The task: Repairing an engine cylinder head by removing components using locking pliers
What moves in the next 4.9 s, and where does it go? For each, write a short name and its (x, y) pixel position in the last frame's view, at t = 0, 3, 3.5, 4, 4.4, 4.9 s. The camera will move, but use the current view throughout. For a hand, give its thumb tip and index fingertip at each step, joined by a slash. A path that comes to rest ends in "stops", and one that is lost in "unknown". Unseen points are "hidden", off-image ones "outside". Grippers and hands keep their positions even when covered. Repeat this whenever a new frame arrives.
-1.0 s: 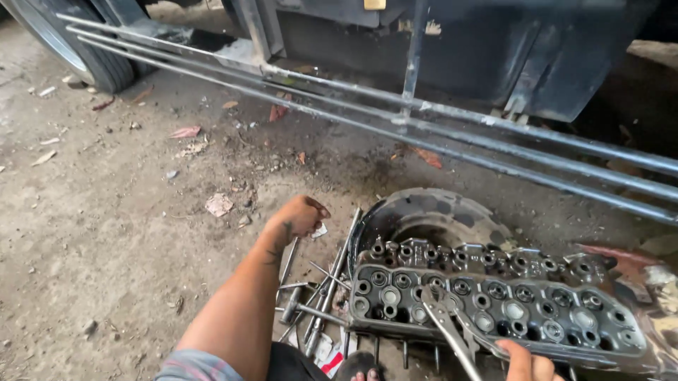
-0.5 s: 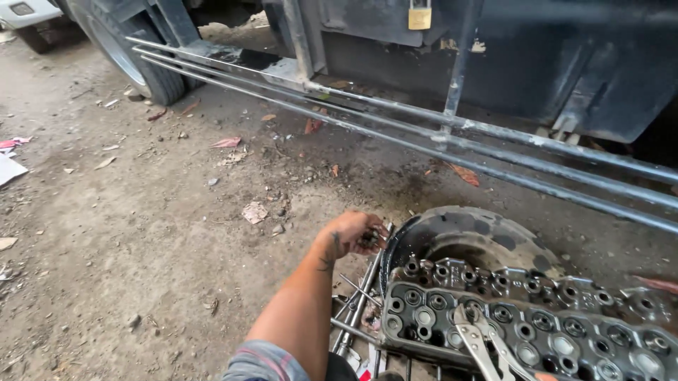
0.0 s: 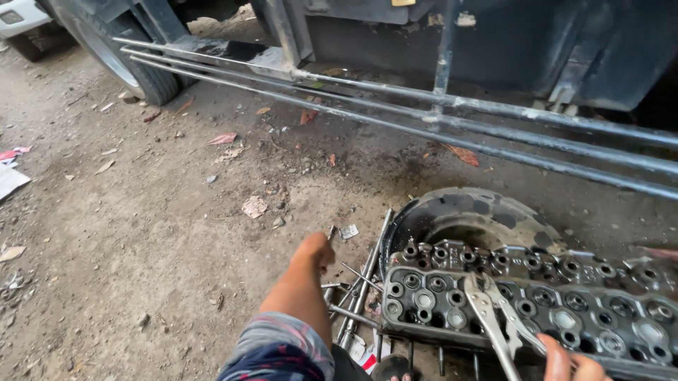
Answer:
silver locking pliers: (496, 320) hidden (485, 320) (485, 317) (474, 318) (482, 323)

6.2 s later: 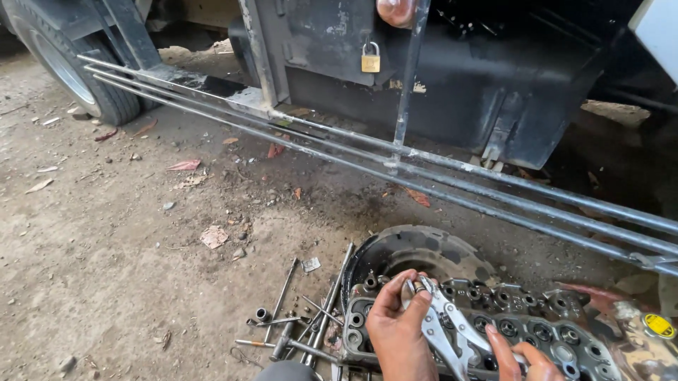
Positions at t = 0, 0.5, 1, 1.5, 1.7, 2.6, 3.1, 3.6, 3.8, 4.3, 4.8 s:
silver locking pliers: (447, 330) (430, 333) (410, 348) (406, 336) (404, 337) (401, 338) (406, 339) (408, 340) (411, 338) (413, 342) (408, 340)
left hand: (430, 294)/(413, 273) (398, 289)/(396, 276) (398, 341)/(389, 342) (409, 355)/(414, 376) (407, 358)/outside (413, 361)/outside (420, 365)/outside (423, 364)/outside (434, 365)/outside (440, 366)/outside (423, 368)/(425, 375)
right hand: (500, 346)/(486, 336) (482, 348)/(473, 345) (478, 377)/(451, 363) (446, 350)/(440, 346) (436, 353)/(438, 355) outside/(424, 339) outside/(427, 340) outside/(427, 337) outside/(438, 336) (461, 372)/(458, 352) (436, 377)/(451, 365)

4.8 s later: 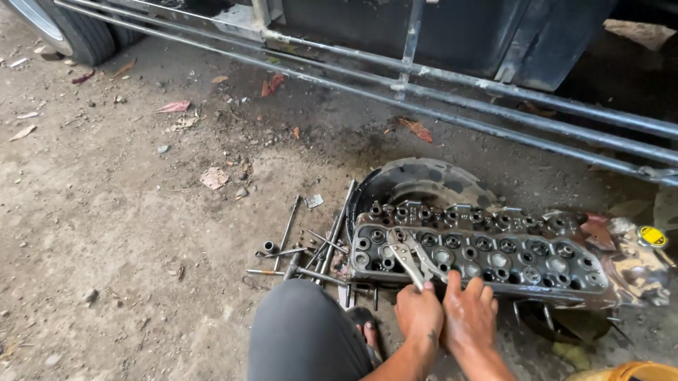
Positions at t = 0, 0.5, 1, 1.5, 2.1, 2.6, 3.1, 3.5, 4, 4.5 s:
left hand: (427, 284)/(429, 291) (434, 266)/(438, 275) (449, 267)/(442, 275) (445, 268)/(447, 272) (427, 253)/(445, 273) (408, 257)/(436, 284) (410, 256)/(418, 284) (412, 262)/(417, 291) (426, 267)/(436, 291) (433, 267)/(441, 290)
right hand: (439, 292)/(453, 281) (451, 322)/(455, 273) (465, 313)/(456, 335) (456, 324)/(458, 324) (468, 292)/(468, 258) (459, 327)/(452, 272) (440, 304)/(445, 272) (435, 300)/(445, 298) (459, 284)/(460, 290) (463, 292)/(463, 281)

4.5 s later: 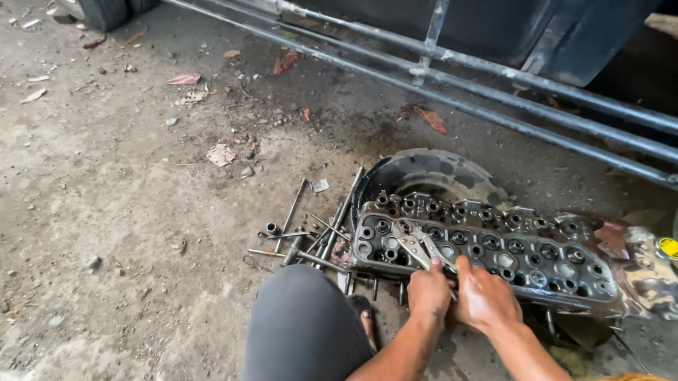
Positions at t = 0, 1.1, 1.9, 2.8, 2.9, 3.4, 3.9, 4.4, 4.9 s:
silver locking pliers: (421, 250) (422, 240) (418, 248) (416, 246) (419, 241) (418, 246) (463, 213) (446, 236) (428, 236)
small dark valve stem seal: (404, 228) (400, 221) (405, 222) (404, 224) (407, 218) (405, 223) (438, 172) (413, 200) (403, 200)
left hand: (434, 256)/(440, 279) (435, 244)/(445, 262) (423, 275)/(431, 289) (436, 266)/(441, 274) (437, 267)/(441, 276) (427, 263)/(442, 285) (424, 205)/(446, 225) (425, 206)/(414, 208) (409, 197)/(401, 212)
right hand: (461, 283)/(463, 272) (461, 271)/(456, 251) (438, 292)/(448, 269) (455, 279)/(452, 269) (451, 277)/(453, 270) (446, 284)/(452, 276) (507, 284)/(499, 237) (482, 296)/(477, 249) (454, 273)/(450, 243)

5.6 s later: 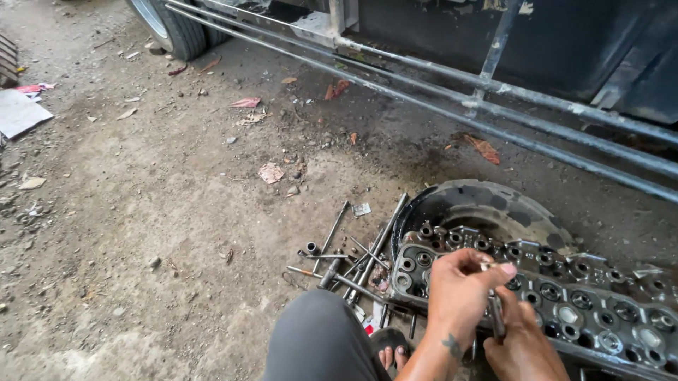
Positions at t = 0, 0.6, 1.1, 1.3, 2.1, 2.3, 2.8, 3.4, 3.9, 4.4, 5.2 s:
silver locking pliers: (494, 302) (508, 291) (543, 325) (505, 312) (430, 289) (430, 290) (431, 292) (431, 291) (436, 289) (431, 292) (445, 288)
left hand: (509, 267)/(495, 269) (413, 146)/(409, 155) (311, 219)/(316, 223) (318, 216)/(322, 222) (418, 259)/(406, 253) (413, 255)/(407, 254) (422, 260)/(421, 245) (415, 247)/(414, 240) (413, 231)/(408, 220) (398, 191)/(400, 192) (421, 182)/(410, 187)
right hand: (497, 344)/(494, 284) (478, 318)/(477, 296) (563, 294)/(528, 306) (512, 312)/(486, 293) (444, 336)/(453, 274) (435, 333)/(451, 272) (433, 337)/(456, 302) (426, 349)/(455, 292) (460, 355)/(461, 291) (442, 353)/(458, 294) (478, 347)/(461, 278)

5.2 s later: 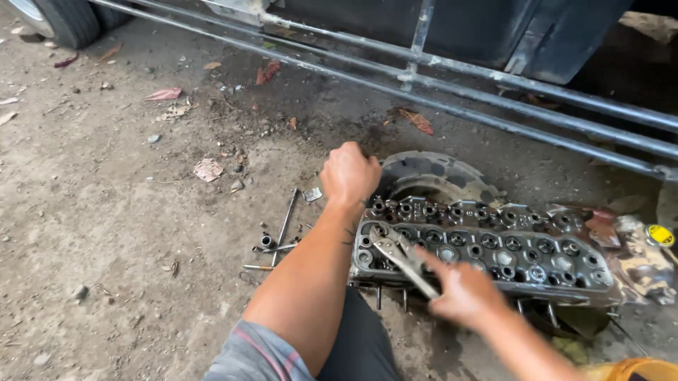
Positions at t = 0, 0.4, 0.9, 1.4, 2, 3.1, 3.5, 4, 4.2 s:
silver locking pliers: (403, 258) (396, 261) (396, 260) (392, 250) (362, 303) (485, 255) (413, 247) (557, 248) (602, 278)
left hand: (368, 161)/(358, 167) (367, 160)/(359, 167) (367, 168)/(363, 169) (362, 172)/(357, 173) (350, 174)/(345, 173) (432, 198)/(420, 196) (378, 181)/(374, 183) (402, 168)/(386, 145) (586, 160)/(566, 136)
right hand: (438, 305)/(416, 246) (424, 313)/(416, 254) (435, 303)/(418, 250) (416, 305)/(418, 261) (390, 340)/(390, 288) (445, 280)/(441, 281) (420, 285)/(432, 290) (536, 281)/(535, 280) (573, 306)/(575, 313)

